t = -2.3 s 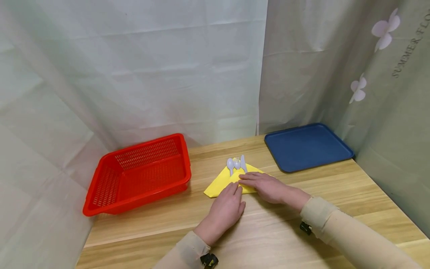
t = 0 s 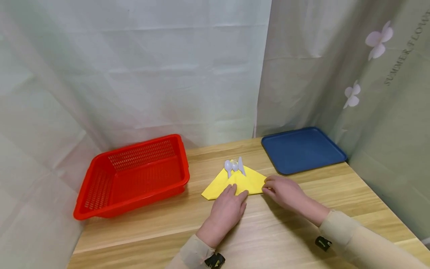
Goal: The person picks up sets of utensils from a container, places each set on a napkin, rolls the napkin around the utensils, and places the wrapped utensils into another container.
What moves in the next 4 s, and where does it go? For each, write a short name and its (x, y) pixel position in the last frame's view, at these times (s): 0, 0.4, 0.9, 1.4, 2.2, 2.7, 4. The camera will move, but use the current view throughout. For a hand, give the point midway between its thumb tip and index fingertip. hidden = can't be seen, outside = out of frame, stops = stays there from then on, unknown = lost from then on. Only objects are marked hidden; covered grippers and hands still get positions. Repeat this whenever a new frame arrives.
right hand: (257, 192) (256, 191) (255, 184) (256, 185) (253, 180) (256, 189) (245, 187)

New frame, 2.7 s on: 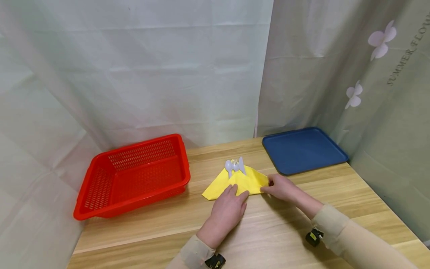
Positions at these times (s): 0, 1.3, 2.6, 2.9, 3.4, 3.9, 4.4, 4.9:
yellow napkin: (237, 182) (232, 181) stops
left hand: (240, 199) (240, 199) (233, 204) (233, 205) (228, 199) (227, 199) (232, 200) (232, 199)
right hand: (257, 190) (246, 188) (235, 191) (232, 193) (231, 196) (238, 193) stops

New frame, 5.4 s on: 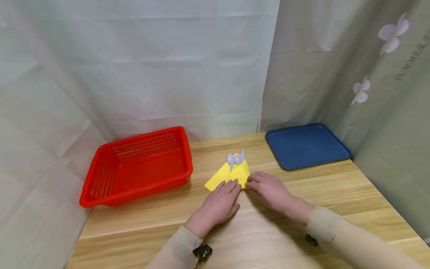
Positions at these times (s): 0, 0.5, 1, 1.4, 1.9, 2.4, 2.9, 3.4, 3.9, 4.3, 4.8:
left hand: (233, 195) (235, 197) (235, 198) (235, 197) (234, 197) (232, 195) (227, 189) (208, 181) (209, 185) (210, 185) (212, 182)
right hand: (241, 188) (248, 188) (240, 184) (238, 175) (237, 180) (237, 192) (234, 195) stops

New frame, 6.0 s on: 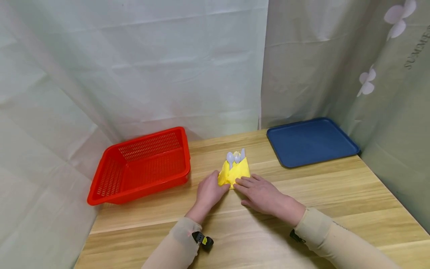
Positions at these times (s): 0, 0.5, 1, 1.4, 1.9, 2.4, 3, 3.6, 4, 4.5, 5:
left hand: (218, 181) (217, 184) (222, 182) (222, 181) (229, 178) (231, 180) (232, 186) (237, 193) (236, 193) (235, 187) (232, 176)

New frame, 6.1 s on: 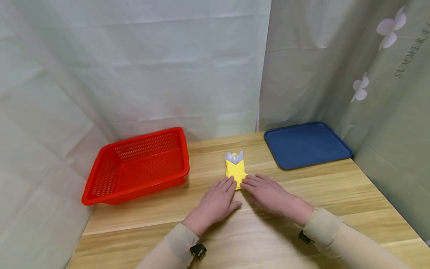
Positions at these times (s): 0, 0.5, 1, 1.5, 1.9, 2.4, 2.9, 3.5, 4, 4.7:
left hand: (232, 193) (232, 194) (231, 194) (218, 180) (221, 180) (225, 181) (226, 181) stops

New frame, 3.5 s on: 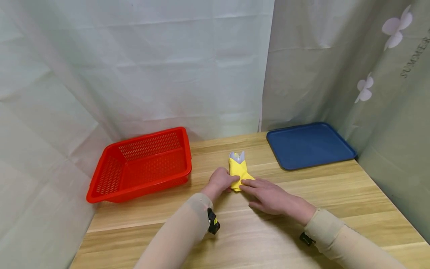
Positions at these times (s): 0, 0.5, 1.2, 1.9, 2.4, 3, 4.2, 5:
yellow napkin: (239, 173) (239, 174) (239, 174) (237, 173) (233, 168) (230, 164) stops
white plastic cutlery set: (237, 158) (238, 157) (238, 157) (236, 153) (230, 148) (223, 145) stops
left hand: (229, 181) (230, 181) (231, 180) (230, 176) (232, 172) (229, 168) stops
right hand: (238, 196) (238, 197) (238, 197) (235, 197) (234, 190) (235, 179) (234, 171) (235, 171)

